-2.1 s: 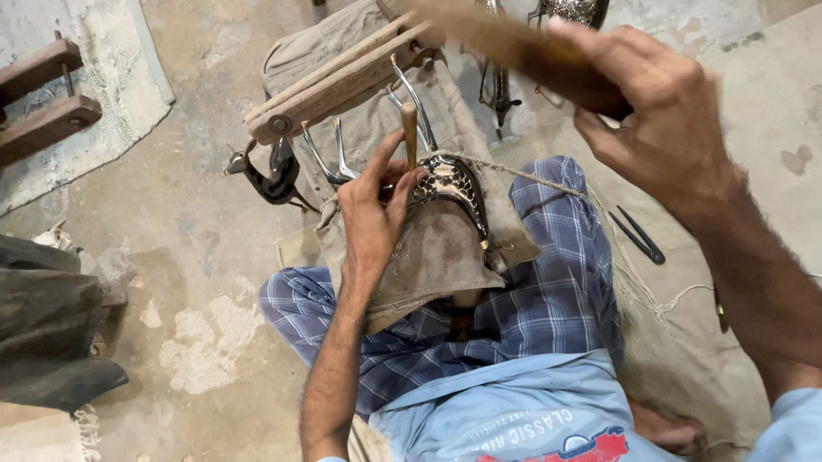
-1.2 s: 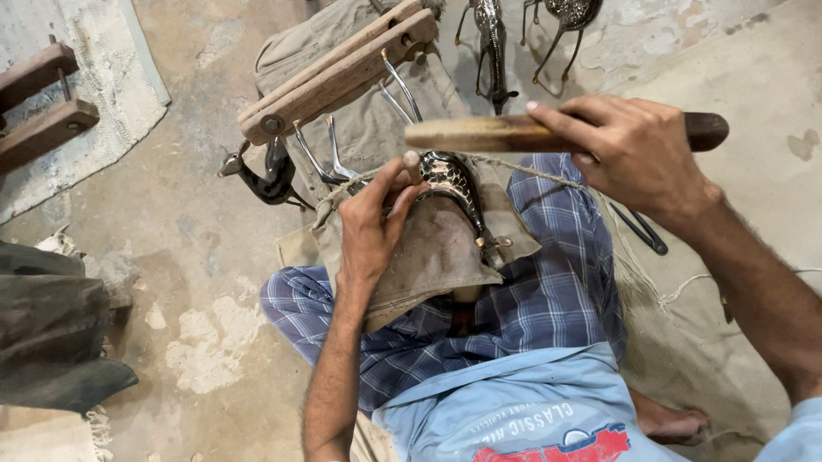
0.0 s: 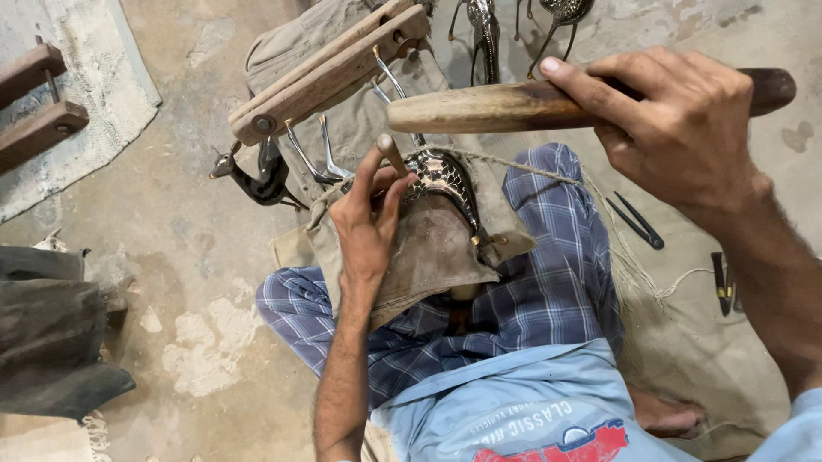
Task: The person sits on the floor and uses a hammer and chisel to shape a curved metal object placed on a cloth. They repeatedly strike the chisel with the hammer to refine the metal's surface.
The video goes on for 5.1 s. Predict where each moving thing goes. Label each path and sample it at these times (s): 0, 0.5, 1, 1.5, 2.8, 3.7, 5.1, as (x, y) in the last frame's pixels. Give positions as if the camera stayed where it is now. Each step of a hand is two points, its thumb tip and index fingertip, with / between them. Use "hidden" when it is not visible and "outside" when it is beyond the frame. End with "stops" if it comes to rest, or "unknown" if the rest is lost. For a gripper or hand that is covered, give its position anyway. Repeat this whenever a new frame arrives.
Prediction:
long wooden mallet stick: (584, 103) (584, 94) (586, 94) (581, 93) (558, 77) (550, 112) (563, 115)
wooden-handled chisel: (396, 158) (394, 157) (393, 153) (395, 148) (403, 156) (386, 182) (385, 182)
left hand: (402, 182)/(380, 141) (404, 180)/(378, 143) (400, 180)/(376, 139) (404, 178)/(380, 137) (412, 182)/(391, 148) (400, 189)/(374, 168) (402, 188)/(376, 172)
right hand: (595, 92)/(550, 74) (580, 92)/(524, 67) (594, 95)/(534, 67) (595, 94)/(538, 64) (581, 102)/(558, 54) (567, 107)/(523, 83) (551, 112)/(512, 96)

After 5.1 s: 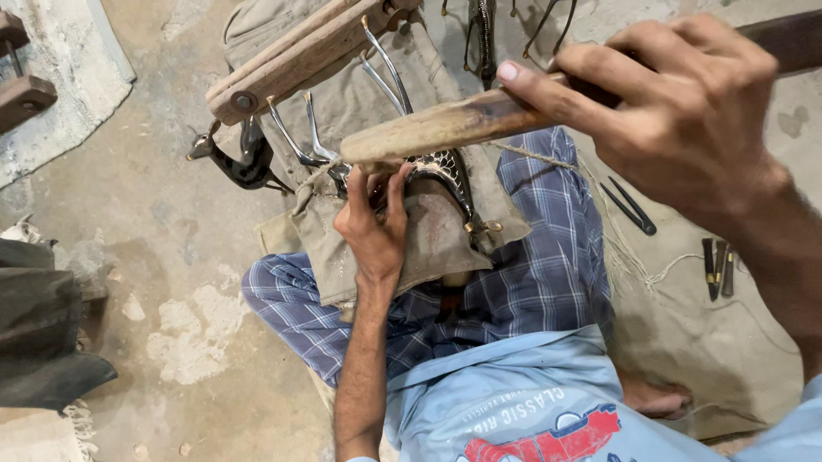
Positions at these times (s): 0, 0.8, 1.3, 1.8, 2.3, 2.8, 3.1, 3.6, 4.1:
long wooden mallet stick: (572, 98) (551, 106) (554, 112) (554, 113) (588, 106) (580, 110) (548, 161) (574, 138) (592, 134)
wooden-handled chisel: (379, 168) (381, 180) (375, 181) (369, 182) (362, 183) (451, 126) (455, 136) (458, 136) (463, 134)
left hand: (397, 174)/(369, 157) (400, 176)/(381, 161) (402, 178)/(385, 161) (398, 186)/(380, 174) (382, 168)/(358, 166) (431, 156)/(446, 111) (439, 164)/(454, 122) stops
right hand: (558, 94)/(518, 76) (568, 101)/(534, 72) (563, 101)/(526, 78) (576, 97)/(538, 78) (616, 102)/(585, 49) (570, 183)/(596, 121) (572, 206)/(566, 144) (606, 171)/(605, 115) (617, 168)/(632, 118)

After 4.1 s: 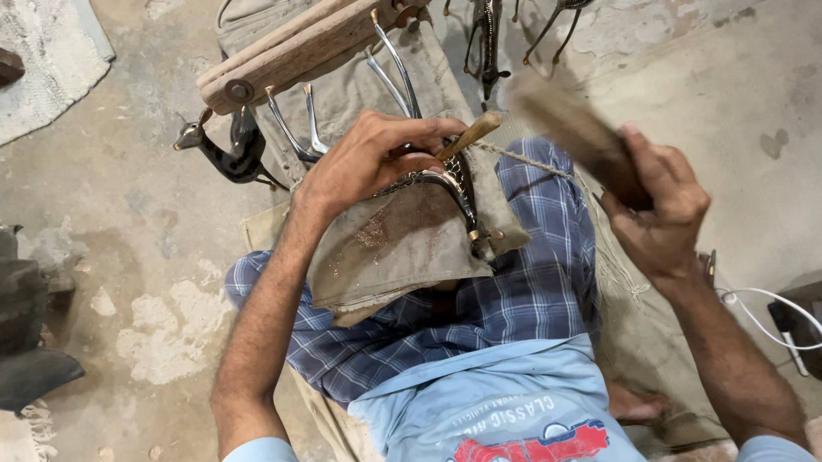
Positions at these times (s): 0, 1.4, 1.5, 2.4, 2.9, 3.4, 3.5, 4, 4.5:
long wooden mallet stick: (591, 145) (591, 149) (582, 155) (690, 131) (566, 141) (608, 72) (602, 76) (612, 99) (616, 99)
wooden-handled chisel: (466, 137) (467, 142) (468, 142) (471, 142) (442, 120) (440, 110) (441, 110) stops
left hand: (438, 167)/(464, 127) (438, 169)/(469, 128) (438, 170)/(470, 131) (441, 169)/(467, 132) (430, 148)/(438, 108) (433, 147)/(434, 98) (432, 148)/(432, 96) (433, 147)/(436, 100) (435, 150)/(440, 100)
right hand: (612, 180)/(632, 132) (605, 193)/(629, 134) (595, 206)/(608, 144) (619, 175)/(630, 152) (601, 189)/(590, 122) (626, 123)/(635, 55) (640, 127)/(641, 49) (637, 142)/(615, 77) (633, 128)/(623, 73)

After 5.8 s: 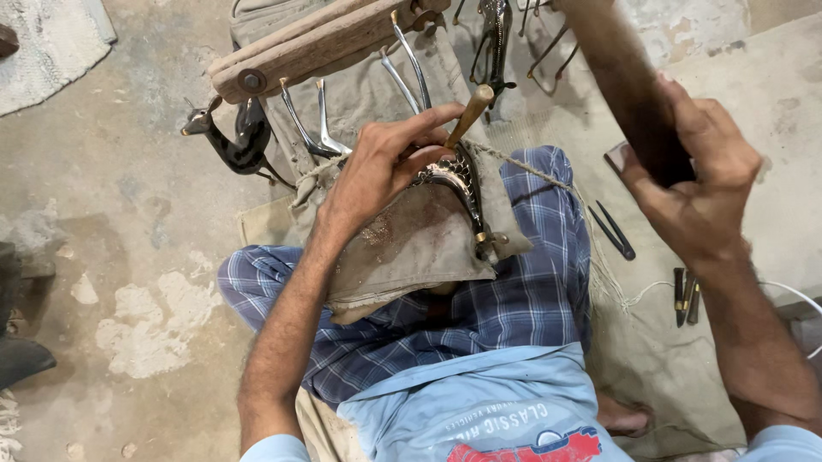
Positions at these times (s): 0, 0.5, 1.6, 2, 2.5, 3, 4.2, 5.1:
long wooden mallet stick: (636, 92) (612, 122) (611, 134) (653, 49) (637, 52) (646, 57) (646, 48) (641, 60)
wooden-handled chisel: (467, 118) (453, 108) (445, 107) (440, 102) (441, 101) (443, 100) (448, 97) (428, 103)
left hand: (442, 155)/(459, 110) (446, 151)/(449, 103) (442, 143)/(444, 96) (441, 140)/(436, 95) (443, 142)/(436, 93) (441, 141)/(437, 92) (440, 143)/(441, 92) (438, 140)/(425, 88)
right hand: (635, 143)/(664, 76) (622, 156)/(618, 92) (609, 154)/(591, 109) (655, 96)/(649, 22) (650, 91)/(635, 22) (653, 95)/(638, 18) (654, 94)/(646, 17) (659, 81)/(622, 26)

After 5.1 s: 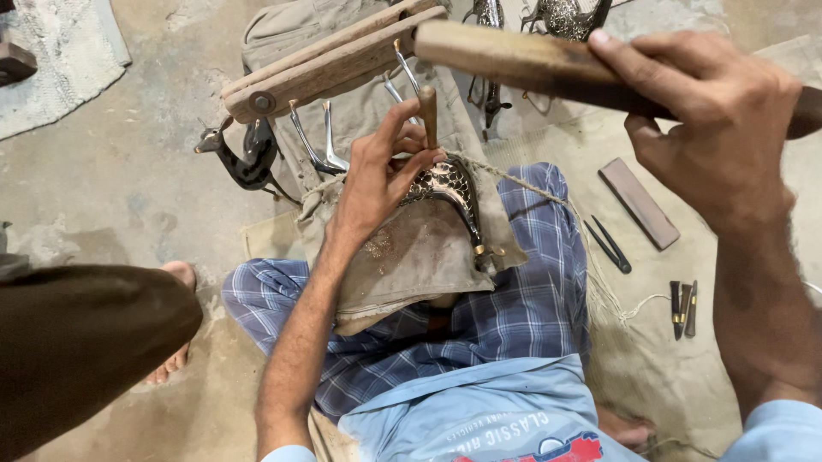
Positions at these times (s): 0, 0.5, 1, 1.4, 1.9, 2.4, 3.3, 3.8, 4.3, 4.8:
long wooden mallet stick: (623, 80) (634, 50) (625, 77) (611, 64) (595, 55) (607, 51) (616, 53) (596, 60) (598, 69) (629, 77)
wooden-handled chisel: (429, 119) (422, 121) (401, 117) (420, 123) (424, 117) (425, 116) (430, 116) (430, 115) (429, 118) (424, 118)
left hand: (438, 153)/(426, 105) (436, 152)/(417, 98) (421, 142)/(392, 96) (434, 152)/(414, 101) (429, 146)/(417, 95) (430, 146)/(418, 95) (432, 150)/(420, 96) (433, 152)/(426, 97) (433, 155)/(425, 99) (429, 152)/(413, 95)
right hand: (640, 99)/(604, 50) (640, 84)/(593, 40) (630, 95)/(579, 41) (629, 85)/(577, 35) (638, 89)/(599, 47) (634, 90)/(587, 45) (638, 81)/(608, 27) (633, 98)/(600, 52) (632, 105)/(585, 62) (633, 87)/(595, 40)

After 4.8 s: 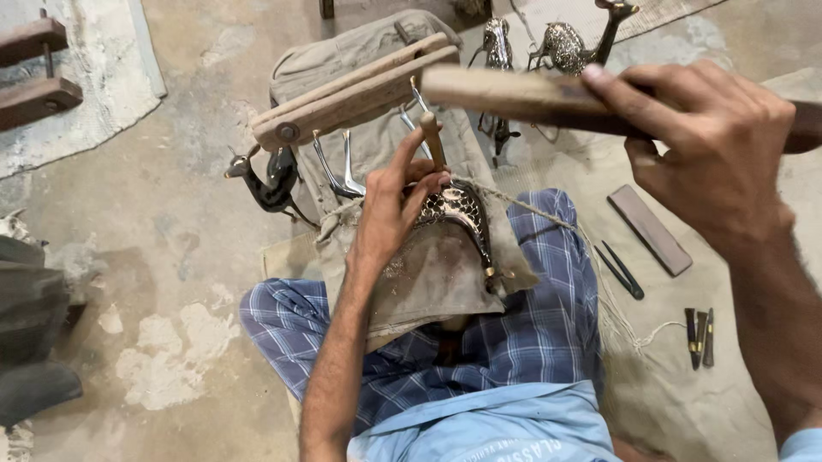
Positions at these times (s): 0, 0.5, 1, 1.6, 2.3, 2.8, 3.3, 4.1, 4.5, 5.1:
long wooden mallet stick: (625, 108) (582, 110) (585, 155) (580, 99) (589, 101) (593, 106) (596, 114) (603, 121) (605, 117) (588, 72)
left hand: (439, 176)/(424, 124) (436, 179)/(423, 136) (439, 185)/(429, 137) (434, 185)/(428, 137) (442, 190)/(432, 141) (442, 189)/(437, 140) (440, 189)/(438, 139) (434, 182)/(430, 136) (431, 177)/(424, 129) (432, 177)/(422, 129)
right hand: (631, 116)/(591, 76) (612, 157)/(619, 95) (579, 179)/(553, 131) (613, 140)/(598, 70) (616, 133)/(605, 71) (615, 144)/(608, 87) (608, 152)/(608, 88) (618, 141)/(581, 97) (618, 144)/(583, 86) (610, 81)/(581, 44)

